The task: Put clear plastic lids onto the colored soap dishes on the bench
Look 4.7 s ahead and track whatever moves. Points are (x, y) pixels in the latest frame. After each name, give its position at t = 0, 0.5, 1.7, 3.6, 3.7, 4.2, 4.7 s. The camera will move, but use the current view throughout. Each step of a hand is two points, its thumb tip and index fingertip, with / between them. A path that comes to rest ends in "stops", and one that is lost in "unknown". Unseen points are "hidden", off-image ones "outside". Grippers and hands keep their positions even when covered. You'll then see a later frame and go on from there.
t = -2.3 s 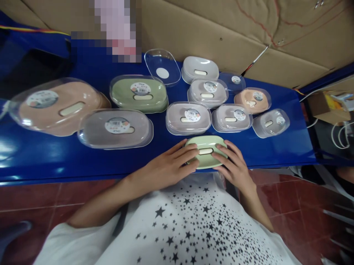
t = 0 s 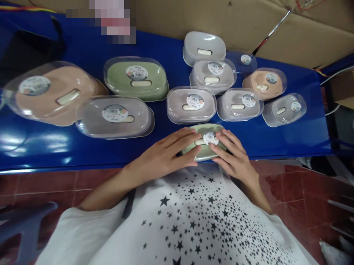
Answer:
light gray slotted soap dish: (205, 49) (205, 49) (205, 49) (205, 49) (205, 49) (223, 30) (264, 130)
left hand: (195, 164)/(202, 152) (195, 161)/(195, 148) (195, 160)/(193, 141) (190, 157)/(191, 140) (190, 157)/(191, 141) (190, 157)/(190, 141) (186, 152)/(187, 137)
right hand: (213, 159)/(210, 147) (212, 156)/(207, 147) (223, 164)/(228, 144) (232, 76)/(227, 44) (230, 70)/(223, 43) (239, 48)/(233, 39) (271, 154)/(273, 145)

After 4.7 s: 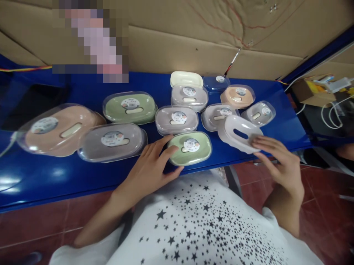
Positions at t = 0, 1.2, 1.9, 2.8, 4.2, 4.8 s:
small green soap dish: (189, 149) (202, 145) (197, 117) (193, 116) stops
clear plastic lid with sticker: (190, 146) (202, 142) (198, 114) (193, 112) stops
light gray slotted soap dish: (241, 134) (240, 140) (240, 140) (256, 141) (190, 149) (191, 152)
cream soap dish tray: (186, 79) hidden (242, 75) (190, 153) stops
clear plastic lid with sticker: (216, 82) (216, 82) (216, 82) (216, 82) (216, 82) (225, 81)
lidded lavender soap dish: (176, 120) (176, 120) (174, 96) (172, 94) stops
lidded lavender soap dish: (189, 96) (189, 96) (198, 84) stops
lidded lavender soap dish: (218, 116) (218, 116) (231, 112) (226, 110) stops
left hand: (179, 164)/(177, 150) (193, 160)/(191, 145) (188, 131)/(188, 115) (177, 168)/(180, 162) (180, 171)/(180, 151) (176, 170)/(181, 153)

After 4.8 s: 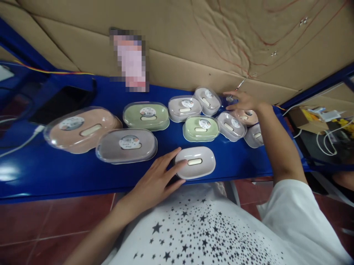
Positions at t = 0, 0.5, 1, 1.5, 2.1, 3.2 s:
light gray slotted soap dish: (195, 163) (196, 162) (196, 163) (194, 163) (198, 157) (199, 154)
cream soap dish tray: (195, 162) (195, 162) (196, 162) (194, 162) (199, 157) (197, 154)
clear plastic lid with sticker: (230, 101) (230, 101) (200, 155) (194, 160) (198, 155) (200, 151)
left hand: (182, 179)/(187, 163) (182, 179)/(188, 163) (185, 181)/(181, 150) (185, 180)/(183, 151) (185, 182)/(187, 154) (188, 199)/(199, 213)
right hand: (226, 107)/(223, 93) (225, 110)/(226, 93) (208, 172)/(198, 145) (192, 181)/(185, 153) (195, 174)/(192, 151) (202, 173)/(208, 151)

